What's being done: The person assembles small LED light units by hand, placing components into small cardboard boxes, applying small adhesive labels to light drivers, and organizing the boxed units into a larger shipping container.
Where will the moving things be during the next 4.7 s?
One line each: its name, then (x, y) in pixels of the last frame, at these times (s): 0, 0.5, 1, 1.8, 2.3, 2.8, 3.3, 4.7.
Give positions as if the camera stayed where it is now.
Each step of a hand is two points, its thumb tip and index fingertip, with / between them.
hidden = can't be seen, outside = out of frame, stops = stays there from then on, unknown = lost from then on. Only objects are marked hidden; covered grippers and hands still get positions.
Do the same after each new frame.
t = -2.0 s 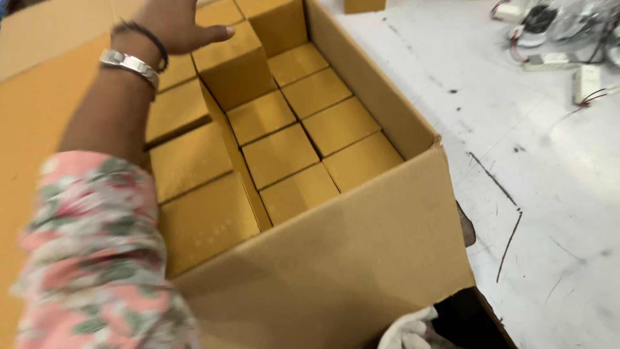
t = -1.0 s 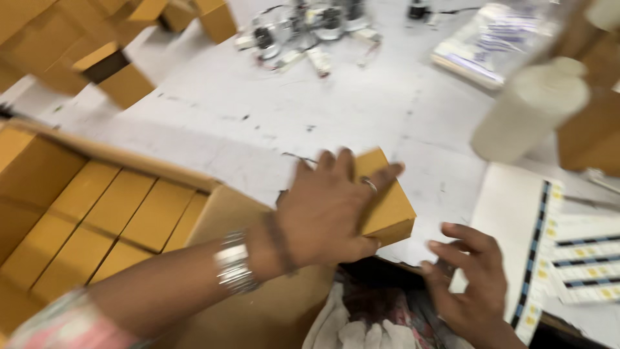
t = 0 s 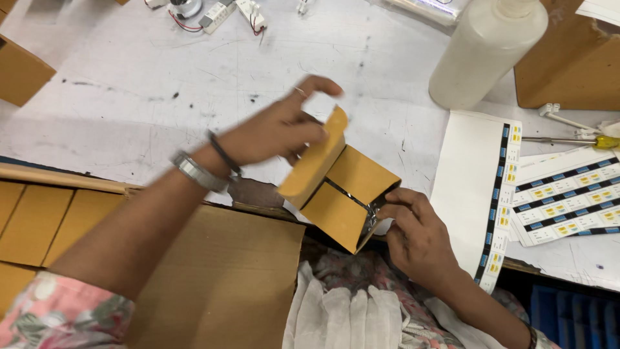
small brown cardboard box: (344, 194) (346, 195) (341, 202) (331, 193) (251, 120) (123, 14) stops
plastic-wrapped LED light with wired driver: hidden (358, 201) (358, 201) (338, 225) (499, 144) (381, 115) (361, 101) (338, 111)
left hand: (321, 134)/(334, 95) (318, 212)/(352, 163) (304, 250)/(312, 244) (293, 232)/(288, 233) (245, 171)/(242, 173) (305, 56)/(303, 17) (374, 104)/(352, 69) (510, 275)/(506, 261)
right hand: (396, 225)/(382, 212) (398, 219)/(379, 172) (394, 163)/(393, 165) (340, 241)/(315, 211) (465, 169)/(461, 132) (394, 129)/(400, 92) (384, 131)/(417, 76) (550, 197)/(556, 185)

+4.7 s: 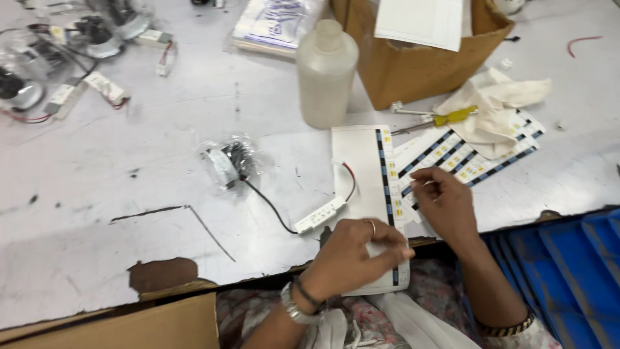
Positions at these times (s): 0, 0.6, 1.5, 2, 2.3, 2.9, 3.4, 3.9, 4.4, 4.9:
plastic-wrapped LED light with wired driver: (229, 162) (229, 162) (229, 162) (229, 162) (229, 162) (229, 162) (230, 147) (152, 166) (179, 170) (203, 168)
white backing sheet with one row of labels: (370, 199) (369, 217) (359, 236) (359, 246) (367, 241) (348, 231) (328, 236) stops
small black, blue and white adhesive label: hidden hidden hidden hidden (375, 178) (377, 102) (253, 97) (225, 119) (194, 143) (191, 131)
left hand: (400, 259)/(396, 248) (359, 163)/(338, 136) (361, 187)/(356, 176) (363, 189)/(352, 192) (350, 172)/(342, 192) (324, 169)/(306, 147) (240, 160)/(244, 147) (189, 182)/(191, 181) (193, 175)/(206, 171) (222, 177)/(224, 189)
right hand: (413, 185)/(414, 174) (383, 206)/(378, 183) (377, 189)/(375, 152) (377, 179)/(374, 168) (376, 177)/(375, 172) (364, 183)/(409, 123) (280, 155)/(279, 95) (269, 153)/(285, 97) (235, 214)/(232, 153) (258, 239)/(269, 182)

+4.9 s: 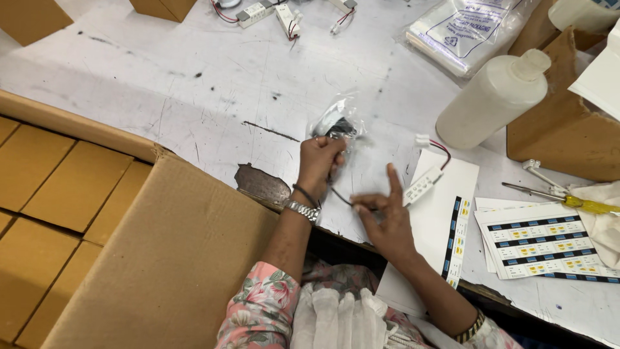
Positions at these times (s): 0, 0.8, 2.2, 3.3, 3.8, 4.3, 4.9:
plastic-wrapped LED light with wired driver: (336, 124) (343, 140) (367, 148) (378, 176) (369, 182) (379, 183) (383, 184)
small black, blue and white adhesive label: (358, 88) (364, 70) (481, 75) (386, 216) (419, 215) (401, 220) (398, 218)
left hand: (345, 140)/(341, 151) (341, 161)/(343, 169) (341, 178)/(345, 173) (376, 226)/(375, 224) (389, 230)/(395, 207) (397, 229)/(397, 227) (390, 212)/(400, 224)
right hand: (356, 207)/(394, 165) (340, 159)/(380, 91) (432, 135)/(492, 91) (405, 211)/(402, 209) (435, 213)/(432, 212) (419, 216)/(418, 215) (418, 217)/(417, 218)

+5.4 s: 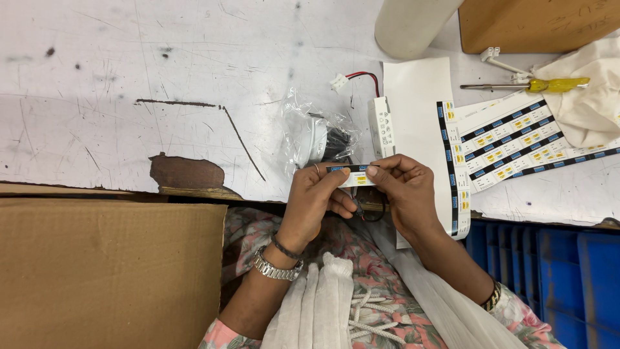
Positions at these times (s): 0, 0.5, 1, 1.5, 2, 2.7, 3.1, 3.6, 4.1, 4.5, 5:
left hand: (343, 169)/(354, 178) (339, 168)/(352, 175) (338, 176)/(353, 175) (345, 175)/(353, 175) (346, 177)/(354, 172) (357, 179)/(348, 168) (361, 180)/(346, 176) (363, 172)/(356, 184) (361, 173)/(360, 189) (357, 173)/(361, 186) (354, 179)/(358, 180)
right hand: (371, 170)/(373, 168) (372, 170)/(374, 168) (378, 168)/(376, 168) (375, 168)/(373, 167) (369, 170)/(369, 168) (367, 173)/(368, 169) (369, 174)/(370, 170) (372, 173)/(369, 168) (374, 173)/(369, 165) (384, 165)/(375, 151) (377, 170)/(363, 158)

